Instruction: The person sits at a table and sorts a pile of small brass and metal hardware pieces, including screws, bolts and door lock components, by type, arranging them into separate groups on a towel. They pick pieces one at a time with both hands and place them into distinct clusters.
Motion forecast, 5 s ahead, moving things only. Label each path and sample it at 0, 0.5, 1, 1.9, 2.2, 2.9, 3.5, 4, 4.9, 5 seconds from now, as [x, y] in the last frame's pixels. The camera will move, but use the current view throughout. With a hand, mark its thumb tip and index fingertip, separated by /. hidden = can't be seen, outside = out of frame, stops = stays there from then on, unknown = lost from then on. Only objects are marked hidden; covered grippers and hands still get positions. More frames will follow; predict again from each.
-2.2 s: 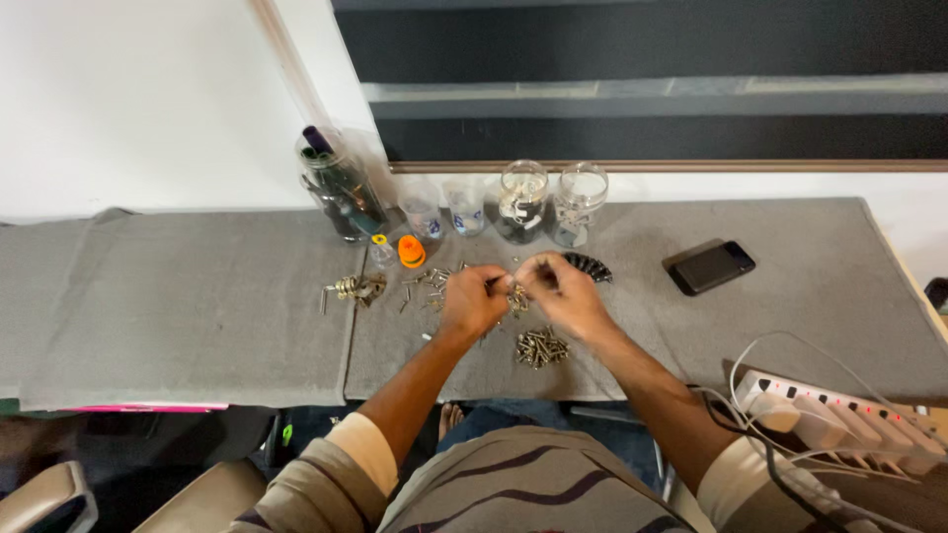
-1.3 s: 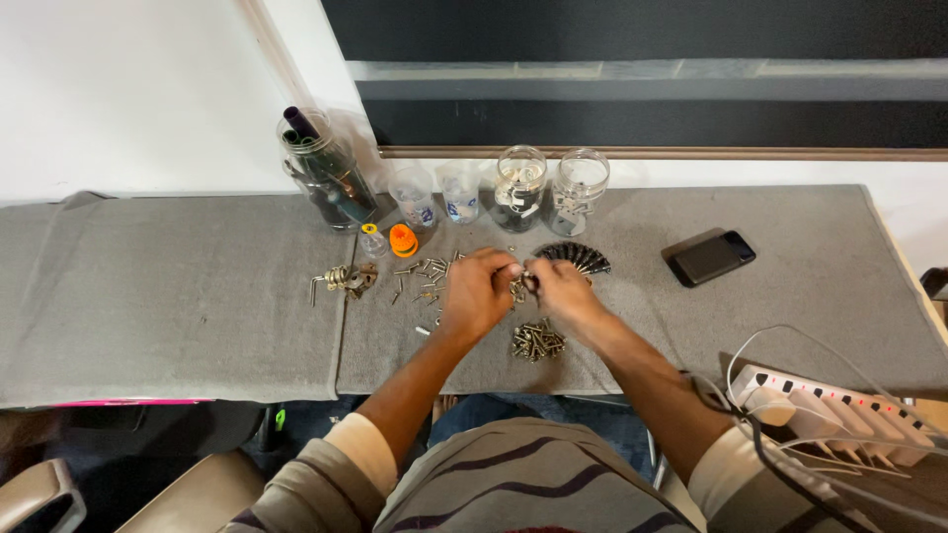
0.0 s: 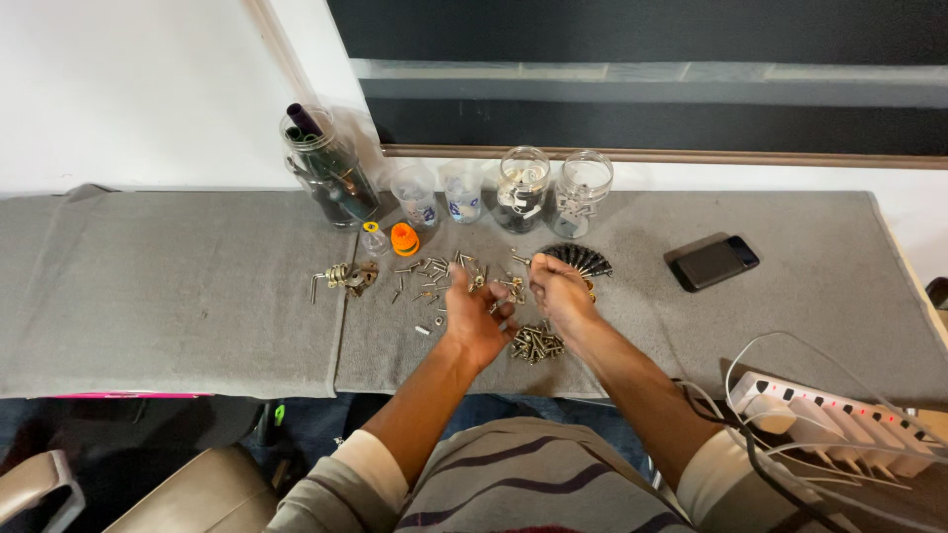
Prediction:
metal bolt: [521, 259] [516, 259] [530, 262] [584, 268] [595, 261] [587, 249] [463, 240] [479, 234] [489, 242] [489, 244]
handful of small screws: [499, 306] [501, 297] [492, 301] [530, 312] hidden hidden [465, 274] [465, 280] [472, 288] [471, 289]
left hand: [448, 262]/[498, 287] [449, 272]/[503, 274] [454, 260]/[487, 290] [524, 292]/[528, 302] [540, 275]/[542, 287] [534, 256]/[535, 261] [455, 247]/[463, 245] [406, 249]/[452, 263] [413, 258]/[450, 273] [416, 260]/[458, 265]
right hand: [533, 266]/[530, 279] [527, 262]/[527, 279] [528, 257]/[522, 270] [578, 289]/[584, 298] [594, 270]/[598, 265] [582, 253]/[587, 252] [475, 241]/[473, 238] [486, 243]/[488, 239] [497, 256]/[500, 250] [496, 256]/[498, 250]

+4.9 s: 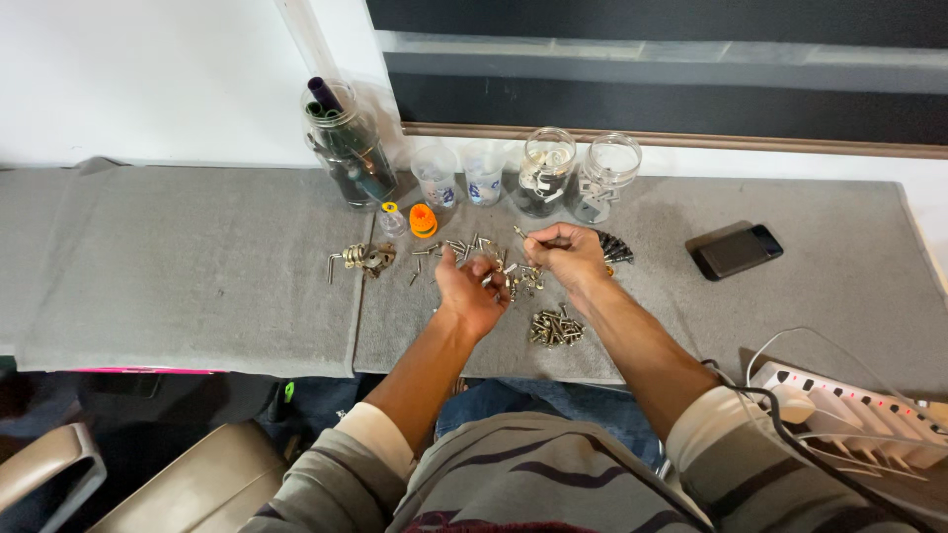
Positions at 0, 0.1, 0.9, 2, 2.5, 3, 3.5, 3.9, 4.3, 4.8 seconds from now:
metal bolt: [520, 232] [519, 234] [506, 240] [563, 259] [560, 317] hidden hidden hidden hidden hidden
handful of small screws: [499, 278] [499, 280] [487, 273] [487, 306] [519, 322] hidden hidden hidden hidden hidden
silver screw: hidden hidden hidden hidden hidden hidden hidden hidden [453, 226] [470, 213]
brass screw: hidden hidden hidden hidden hidden hidden hidden hidden [441, 227] [469, 245]
left hand: [440, 245]/[479, 262] [442, 247]/[487, 254] [436, 246]/[481, 254] [482, 277]/[495, 281] [519, 312]/[518, 320] [503, 306]/[503, 312] [461, 271]/[457, 275] [441, 240]/[439, 234] [444, 234]/[437, 228] [445, 233]/[439, 225]
right hand: [527, 247]/[529, 241] [525, 247]/[528, 240] [512, 254]/[515, 246] [559, 261]/[561, 257] [558, 322]/[564, 325] [540, 298]/[544, 300] [489, 270]/[492, 267] [467, 234]/[463, 230] [455, 225]/[457, 222] [472, 209]/[481, 208]

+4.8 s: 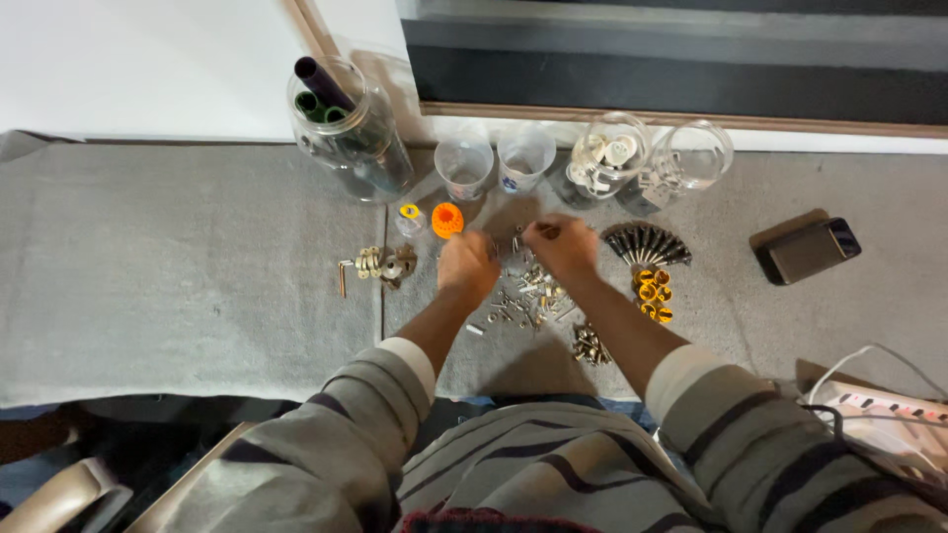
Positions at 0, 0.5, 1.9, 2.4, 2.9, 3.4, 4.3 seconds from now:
silver screw: [524, 234] [607, 288] hidden hidden hidden hidden hidden
brass screw: [522, 269] [557, 290] hidden hidden hidden hidden hidden
silver screw: hidden hidden hidden [468, 248] [466, 259] [632, 299] [596, 320]
silver screw: hidden hidden hidden hidden [412, 262] [563, 297] [585, 333]
left hand: [496, 260]/[487, 248] [557, 301]/[550, 291] [468, 267]/[454, 262] [454, 270]/[451, 269] [415, 257]/[412, 252] [567, 300]/[566, 294] [598, 339]/[596, 327]
right hand: [528, 231]/[536, 226] [613, 289]/[610, 296] [540, 292]/[538, 284] [468, 249]/[468, 243] [461, 260]/[478, 256] [629, 310]/[633, 297] [608, 322]/[595, 330]

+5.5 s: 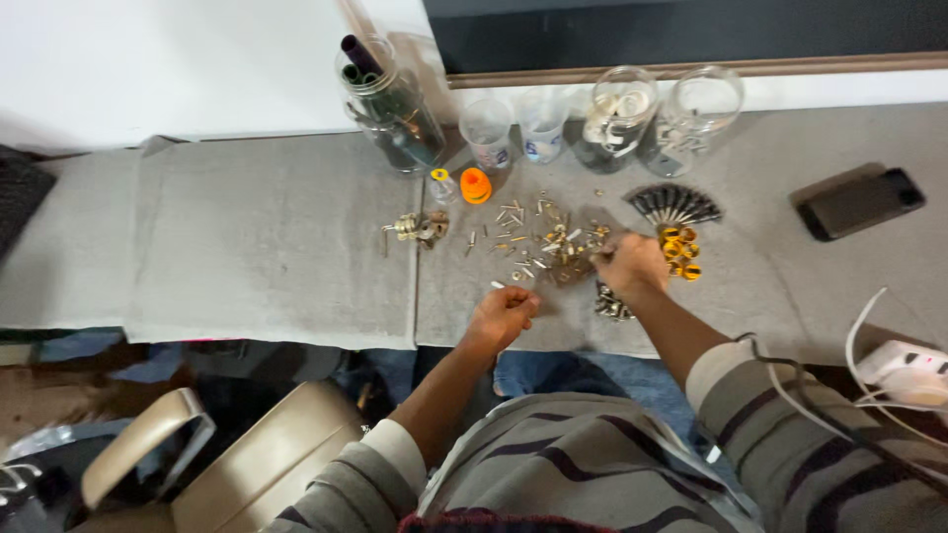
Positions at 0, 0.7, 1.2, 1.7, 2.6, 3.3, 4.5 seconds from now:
left hand: [535, 301]/[535, 303] [510, 227]/[506, 220] [498, 221]/[493, 225] [614, 285]/[608, 301] [563, 317]/[551, 321] [458, 251]/[447, 255] [512, 229]/[504, 218]
right hand: [596, 261]/[608, 255] [618, 260]/[626, 254] [658, 252]/[664, 237] [636, 303]/[643, 273] [650, 296]/[639, 287] [564, 265]/[560, 256] [593, 237]/[597, 240]

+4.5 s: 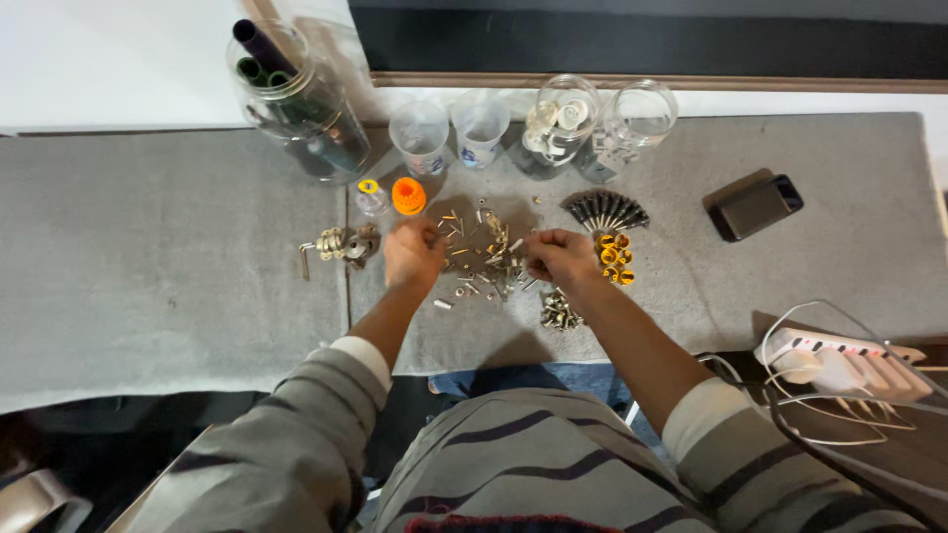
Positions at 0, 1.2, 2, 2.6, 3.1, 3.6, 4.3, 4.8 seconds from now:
silver screw: [443, 240] [537, 288] [570, 296] hidden hidden hidden hidden hidden
silver screw: hidden hidden hidden hidden hidden [461, 276] [478, 277] [592, 240]
left hand: [444, 242]/[434, 232] [536, 298]/[527, 291] [571, 297]/[561, 290] [474, 307]/[462, 304] [436, 283]/[432, 274] [466, 279]/[450, 269] [473, 280]/[455, 269] [418, 250]/[407, 252]
right hand: [528, 241]/[531, 243] [581, 285]/[583, 280] [633, 264]/[633, 255] [580, 284]/[578, 279] [558, 278]/[563, 275] [552, 265]/[556, 258] [493, 260]/[489, 265] [591, 246]/[589, 238]

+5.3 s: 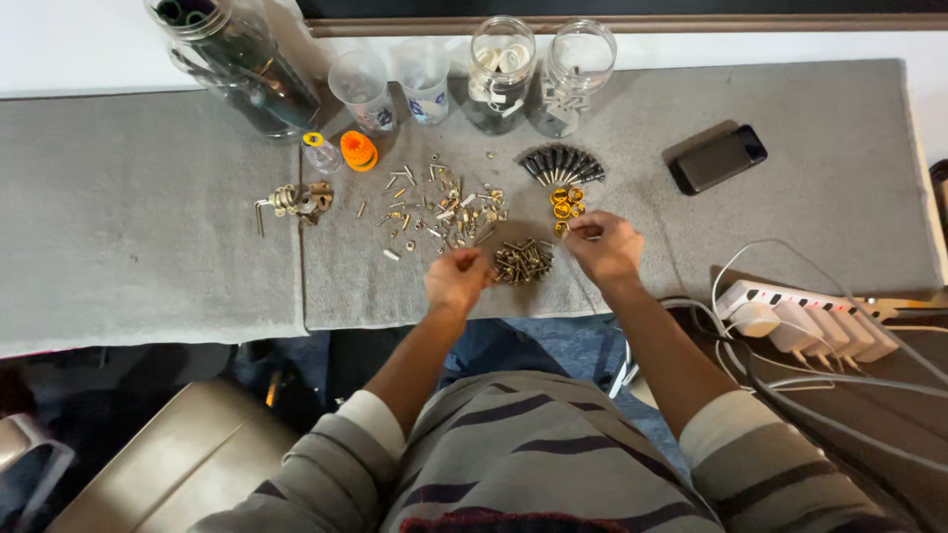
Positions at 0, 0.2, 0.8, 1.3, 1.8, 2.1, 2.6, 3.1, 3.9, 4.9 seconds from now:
silver screw: [569, 227] [552, 240] hidden hidden hidden hidden hidden hidden hidden hidden
silver screw: hidden hidden hidden hidden hidden hidden hidden [444, 239] [451, 245] [509, 242]
left hand: [484, 257]/[485, 251] [513, 261]/[514, 262] [546, 252]/[548, 246] [510, 263]/[504, 268] [463, 247]/[443, 238] [449, 185]/[439, 170] [400, 183]/[401, 173] [386, 250]/[389, 235] [423, 265]/[416, 256] [448, 256]/[432, 260]
right hand: [569, 237]/[574, 227] [551, 244]/[555, 236] [562, 243]/[554, 238] [553, 249]/[555, 239] [545, 240]/[552, 237] [541, 234]/[553, 233] [512, 216]/[520, 213] [449, 241]/[448, 233] [456, 252]/[456, 250] [512, 247]/[516, 242]

